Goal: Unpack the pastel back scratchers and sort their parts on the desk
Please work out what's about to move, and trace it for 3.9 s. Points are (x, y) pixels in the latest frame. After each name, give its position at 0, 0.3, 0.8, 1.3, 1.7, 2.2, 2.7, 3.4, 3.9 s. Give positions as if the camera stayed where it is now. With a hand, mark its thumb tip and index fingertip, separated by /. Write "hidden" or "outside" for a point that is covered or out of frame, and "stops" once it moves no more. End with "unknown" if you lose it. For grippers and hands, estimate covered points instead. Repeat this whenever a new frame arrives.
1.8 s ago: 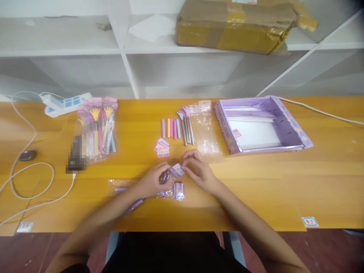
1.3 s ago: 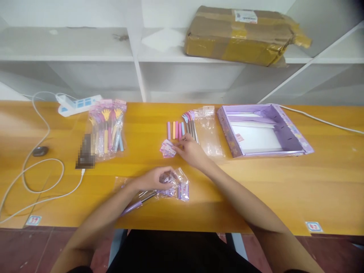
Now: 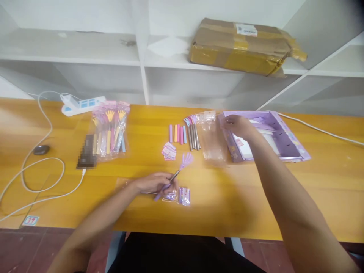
purple-claw metal back scratcher: (178, 171) (179, 163) (205, 189) (218, 212) (221, 227) (221, 214) (257, 145) (210, 130) (200, 133)
purple handle grip: (162, 192) (162, 179) (168, 186) (170, 200) (167, 214) (166, 202) (148, 141) (172, 134) (172, 134)
left hand: (172, 185)/(177, 188) (174, 175)/(179, 172) (180, 184)/(179, 185) (184, 204)/(179, 201) (180, 215)/(173, 219) (181, 207)/(173, 209) (154, 143)/(153, 141) (151, 157)/(151, 147) (152, 186)/(152, 177)

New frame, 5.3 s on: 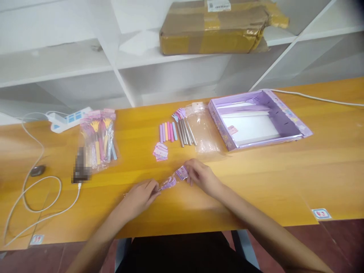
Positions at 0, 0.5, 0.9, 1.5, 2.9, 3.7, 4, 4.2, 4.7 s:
purple-claw metal back scratcher: (160, 189) (160, 192) (157, 197) (144, 199) (136, 192) (136, 194) (157, 197) (165, 197) (182, 200)
clear plastic sleeve: (158, 190) (159, 193) (156, 199) (141, 201) (134, 195) (133, 197) (154, 199) (163, 198) (217, 187)
small pink-purple label card: (182, 174) (180, 175) (178, 180) (159, 151) (159, 151) (160, 157) stops
left hand: (159, 192)/(155, 194) (158, 195)/(154, 198) (155, 200)/(151, 203) (140, 202)/(138, 205) (136, 193)/(133, 195) (137, 195)/(134, 198) (155, 200)/(152, 200) (166, 200)/(163, 195) (168, 207)/(168, 209)
right hand: (189, 171)/(183, 168) (191, 172)/(187, 173) (185, 177)/(181, 177) (172, 160)/(174, 161) (170, 173)/(174, 167) (161, 159)/(162, 151) (168, 204)/(161, 181) (180, 188)/(177, 190) (224, 180)/(218, 181)

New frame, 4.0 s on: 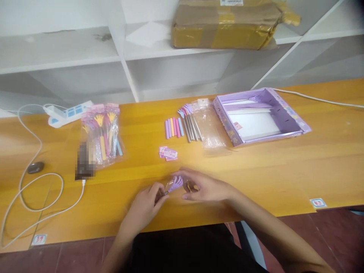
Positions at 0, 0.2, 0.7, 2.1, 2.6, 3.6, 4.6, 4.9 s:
purple-claw metal back scratcher: (167, 192) (177, 191) (193, 195) (210, 196) (211, 209) (222, 199) (296, 149) (202, 117)
purple handle grip: hidden hidden (176, 200) (185, 200) (179, 202) (179, 190) (147, 135) (158, 127)
clear plastic sleeve: (165, 193) (174, 193) (239, 177) (219, 125) (219, 125) (219, 125) (219, 125) hidden
left hand: (165, 195)/(162, 195) (176, 195)/(173, 190) (179, 201)/(178, 204) (185, 203)/(186, 202) (170, 191)/(170, 200) (172, 179)/(171, 189) (146, 143)/(144, 140) (157, 136)/(153, 129)
right hand: (181, 198)/(172, 176) (196, 181)/(191, 184) (247, 170)/(241, 172) (199, 202)/(209, 206) (199, 203)/(212, 216) (193, 187)/(203, 201) (241, 141)/(241, 154) (203, 121)/(207, 124)

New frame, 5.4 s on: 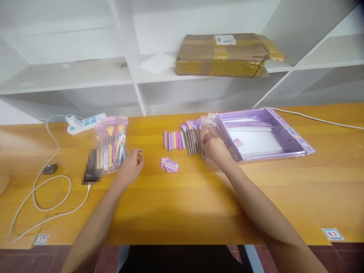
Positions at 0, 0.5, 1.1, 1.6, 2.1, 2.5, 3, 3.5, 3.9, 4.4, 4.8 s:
yellow-claw metal back scratcher: (110, 140) (109, 139) (116, 142) (173, 212) (177, 211) (167, 214) (160, 208) (177, 216) (177, 206) (177, 203) (180, 205)
yellow handle grip: (110, 155) (113, 160) (116, 166) hidden hidden hidden hidden hidden (158, 238) (158, 235) hidden
clear plastic sleeve: (110, 145) (109, 145) (117, 149) (176, 208) (181, 208) (174, 207) (166, 200) (207, 178) (251, 130) (216, 140) (212, 139)
small pink label card: hidden hidden (116, 120) (191, 190) (191, 194) (195, 179) (170, 165) stops
left hand: (144, 158)/(144, 152) (121, 145)/(118, 141) (121, 143)/(117, 134) (181, 217)/(187, 193) (191, 210)/(191, 190) (179, 213)/(180, 199) (171, 203)/(169, 198) (181, 229)/(183, 233) (175, 212)/(180, 219) (175, 210)/(181, 214) (180, 209)/(186, 212)
right hand: (200, 140)/(202, 142) (209, 154)/(213, 160) (210, 154)/(213, 159) (188, 194)/(189, 181) (201, 188)/(195, 189) (197, 173)/(198, 178) (186, 180)/(174, 179) (230, 152)/(220, 156) (241, 115)/(243, 116) (223, 130)/(226, 117) (218, 141)/(219, 131)

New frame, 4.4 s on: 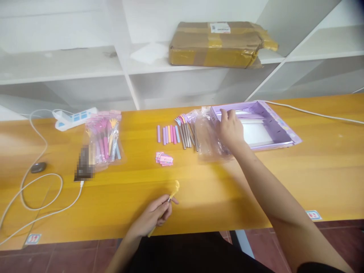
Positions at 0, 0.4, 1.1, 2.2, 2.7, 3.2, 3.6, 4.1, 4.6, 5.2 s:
yellow-claw metal back scratcher: (172, 196) (175, 197) (174, 193) (201, 211) (223, 211) (196, 149) (186, 128) stops
yellow handle grip: (154, 227) hidden hidden (171, 210) (150, 205) (145, 143) (157, 139) stops
left hand: (170, 202)/(176, 206) (175, 201)/(181, 204) (174, 200)/(177, 199) (177, 214)/(170, 214) (150, 206)/(146, 211) (146, 147)/(143, 140) (147, 146)/(147, 141) (148, 147)/(148, 141) (148, 147)/(148, 141) (158, 161)/(162, 155)
right hand: (217, 122)/(221, 110) (213, 134)/(213, 124) (204, 146)/(203, 146) (185, 204)/(190, 221) (216, 197)/(227, 216) unknown

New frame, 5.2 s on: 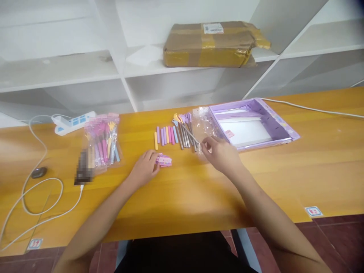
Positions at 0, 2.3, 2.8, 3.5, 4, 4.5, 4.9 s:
yellow back scratcher in clear sleeve: (110, 141) (112, 136) (132, 159) (164, 187) (162, 195) (154, 205) (147, 210)
small pink label card: hidden hidden (159, 141) (193, 177) (190, 184) (186, 194) (186, 185)
left hand: (157, 162)/(161, 156) (114, 135)/(111, 123) (131, 162)/(144, 144) (160, 189)/(177, 178) (182, 201)/(184, 180) (173, 209)/(181, 187) (158, 207)/(168, 187)

